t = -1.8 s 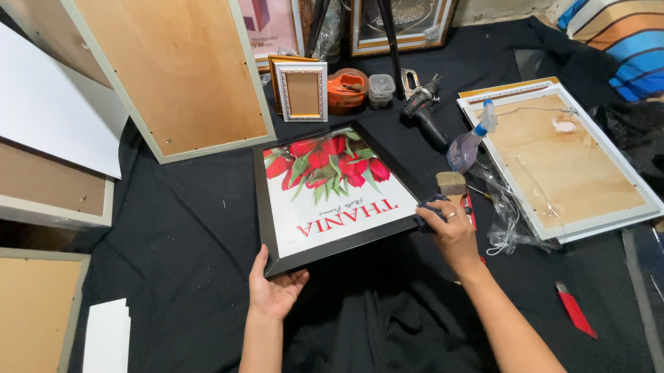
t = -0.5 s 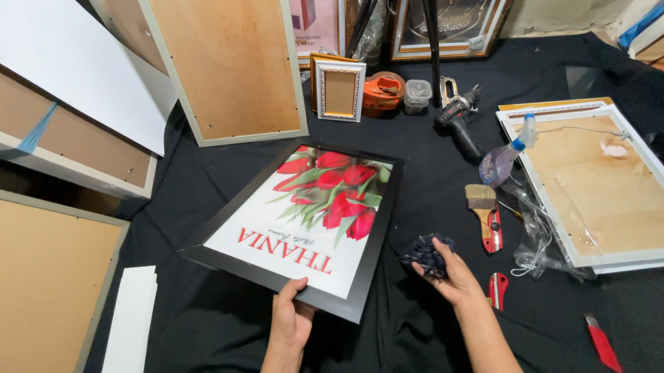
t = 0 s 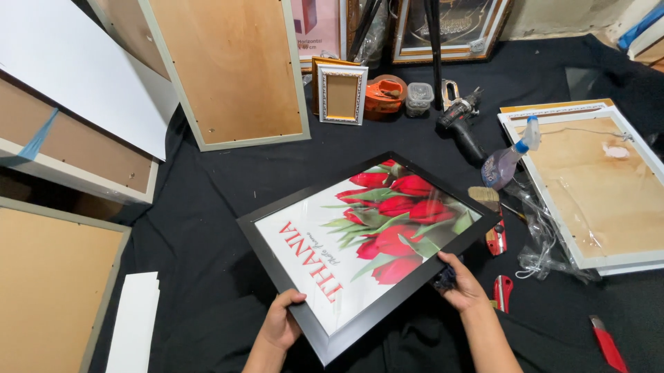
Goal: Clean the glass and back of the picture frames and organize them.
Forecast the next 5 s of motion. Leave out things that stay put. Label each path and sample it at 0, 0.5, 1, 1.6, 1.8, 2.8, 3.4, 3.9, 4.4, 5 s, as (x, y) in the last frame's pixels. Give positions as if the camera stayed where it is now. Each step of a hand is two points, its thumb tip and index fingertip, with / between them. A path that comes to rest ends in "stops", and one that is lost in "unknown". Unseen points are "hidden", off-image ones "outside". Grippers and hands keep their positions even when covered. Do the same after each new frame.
black picture frame with red tulip print: (365, 243) (383, 211) (383, 207) (378, 205) (378, 206) (370, 203) (366, 203) (368, 208) (367, 206) (366, 202)
dark navy cleaning cloth: (444, 278) (438, 258) (428, 247) (419, 246) (417, 249) (268, 242) (414, 225) (384, 224) (458, 223) (283, 236)
left hand: (305, 296)/(313, 275) (300, 235)/(315, 230) (289, 221)/(301, 220) (344, 260)/(346, 247) (336, 256)/(339, 249) (303, 251)/(321, 243) (306, 250)/(319, 246) (304, 251)/(322, 247) (305, 252)/(321, 247) (291, 249)/(280, 239)
right hand: (437, 255)/(434, 253) (435, 234)/(431, 236) (421, 222)/(421, 227) (415, 222)/(416, 229) (413, 225)/(413, 232) (246, 271)/(241, 260) (409, 224)/(408, 221) (372, 247)/(363, 230) (447, 243)/(448, 216) (259, 264)/(258, 242)

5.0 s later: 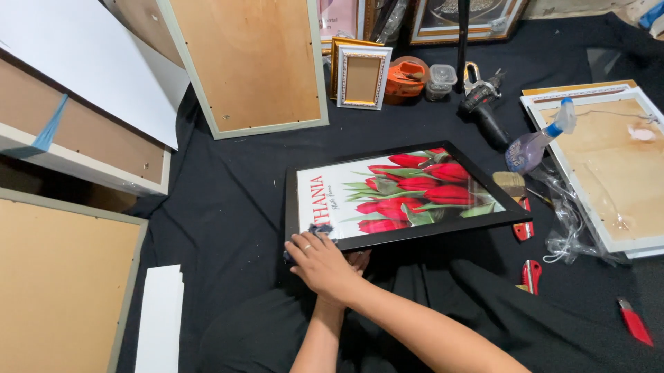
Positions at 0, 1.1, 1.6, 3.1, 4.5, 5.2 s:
black picture frame with red tulip print: (396, 197) (393, 199) (399, 197) (377, 207) (435, 202) (436, 185)
dark navy cleaning cloth: (314, 235) (458, 217) (304, 237) (481, 246) (519, 261) (489, 259)
left hand: (319, 248)/(306, 237) (318, 250)/(347, 246) (317, 249)/(338, 246) (395, 254)/(391, 251) (400, 232)/(396, 233) (374, 198)/(378, 205)
right hand: (291, 266)/(289, 242) (447, 237)/(437, 220) (284, 270)/(282, 243) (486, 250)/(472, 244) (519, 240)/(510, 230) (490, 240)/(496, 241)

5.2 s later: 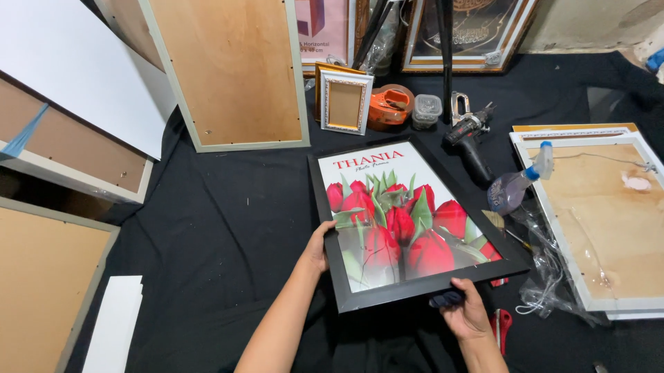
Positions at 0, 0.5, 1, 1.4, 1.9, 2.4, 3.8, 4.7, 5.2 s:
black picture frame with red tulip print: (400, 216) (380, 213) (372, 216) (371, 217) (365, 215) (367, 218) (363, 223) (366, 228) (355, 228)
dark navy cleaning cloth: (447, 298) (416, 296) (421, 312) (341, 270) (373, 271) (335, 276) (369, 278) (394, 288) (431, 293)
left hand: (336, 222)/(341, 230) (292, 269)/(333, 265) (299, 276)/(327, 267) (302, 280)/(332, 275) (282, 277)/(328, 272) (272, 278)/(320, 272) (286, 283)/(317, 274) (281, 289)/(305, 283) (273, 298)/(305, 286)
right hand: (451, 278)/(457, 281) (422, 277)/(421, 275) (428, 300)/(428, 286) (333, 287)/(335, 268) (365, 291)/(367, 275) (331, 301)/(319, 287) (373, 311)/(357, 284) (395, 313)/(380, 293) (422, 310)/(425, 297)

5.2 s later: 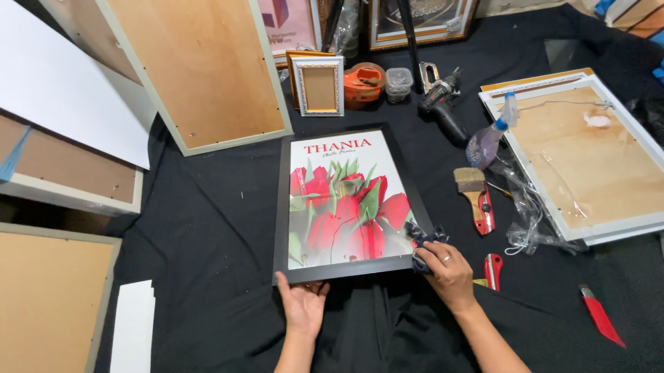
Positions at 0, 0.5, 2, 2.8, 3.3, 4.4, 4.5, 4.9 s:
black picture frame with red tulip print: (347, 199) (335, 206) (376, 216) (367, 197) (361, 199) stops
dark navy cleaning cloth: (425, 245) (409, 262) (427, 264) (389, 247) (436, 225) (308, 228) (288, 234) (389, 225)
left hand: (280, 273)/(308, 260) (353, 261)/(352, 260) (304, 239)/(307, 240) (327, 265)/(328, 255) (322, 258)/(329, 248) (331, 265)/(334, 254) (330, 263)/(332, 251) (325, 255)/(333, 254)
right hand: (419, 261)/(420, 248) (411, 281)/(399, 266) (422, 240)/(416, 237) (387, 224)/(386, 225) (433, 225)/(438, 217) (295, 249)/(300, 238) (277, 257)/(279, 244) (393, 235)/(387, 228)

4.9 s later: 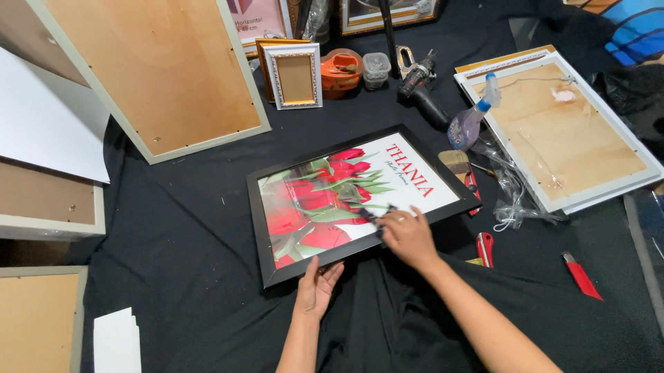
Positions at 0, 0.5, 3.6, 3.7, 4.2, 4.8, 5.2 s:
black picture frame with red tulip print: (353, 199) (345, 204) (349, 216) (350, 216) (350, 220) (347, 215) (353, 215)
dark navy cleaning cloth: (380, 220) (431, 200) (404, 181) (373, 199) (373, 220) (442, 256) (447, 237)
left hand: (318, 259)/(326, 255) (307, 260)/(318, 262) (324, 275)/(321, 274) (343, 280)/(320, 270) (318, 273)/(326, 271) (303, 268)/(313, 266) (311, 269)/(309, 260)
right hand: (385, 230)/(378, 223) (436, 216)/(429, 209) (406, 201)/(409, 184) (376, 220)/(371, 202) (397, 234)/(381, 217) (451, 230)/(446, 237) (452, 203)/(445, 199)

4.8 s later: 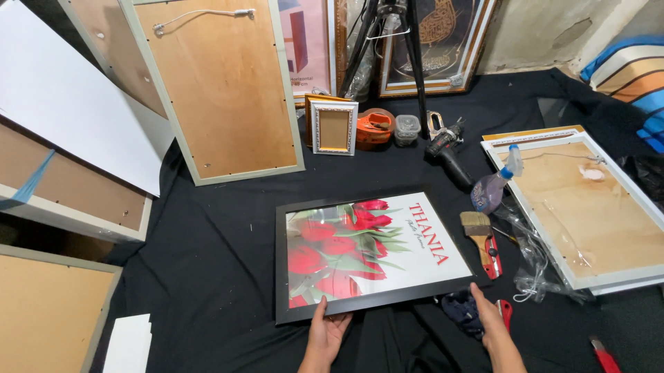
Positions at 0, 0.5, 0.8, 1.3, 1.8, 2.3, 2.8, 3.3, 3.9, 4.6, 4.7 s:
black picture frame with red tulip print: (371, 254) (378, 252) (386, 263) (398, 280) (399, 250) (395, 235) (379, 235) (386, 255) (365, 207) (363, 240) (363, 242)
dark navy cleaning cloth: (463, 310) (468, 289) (487, 306) (510, 332) (491, 280) (485, 260) hidden hidden (461, 276) (453, 285) (453, 285)
left hand: (325, 297)/(334, 298) (334, 296)/(333, 289) (329, 301)/(329, 295) (331, 304)/(333, 306) (315, 284)/(310, 274) (296, 250)/(280, 235) (290, 247)/(267, 233) (280, 264)/(282, 259) (280, 254)/(265, 247) (284, 266)/(275, 269) (284, 267)/(275, 270)
right hand: (473, 284)/(468, 291) (475, 255)/(469, 252) (487, 269)/(481, 277) (521, 286)/(512, 299) (512, 229)/(521, 267) (506, 207)/(520, 246) (456, 250)/(478, 225) (453, 250)/(456, 230) (456, 226)/(468, 228) (447, 248)/(459, 252) (446, 248)/(459, 253)

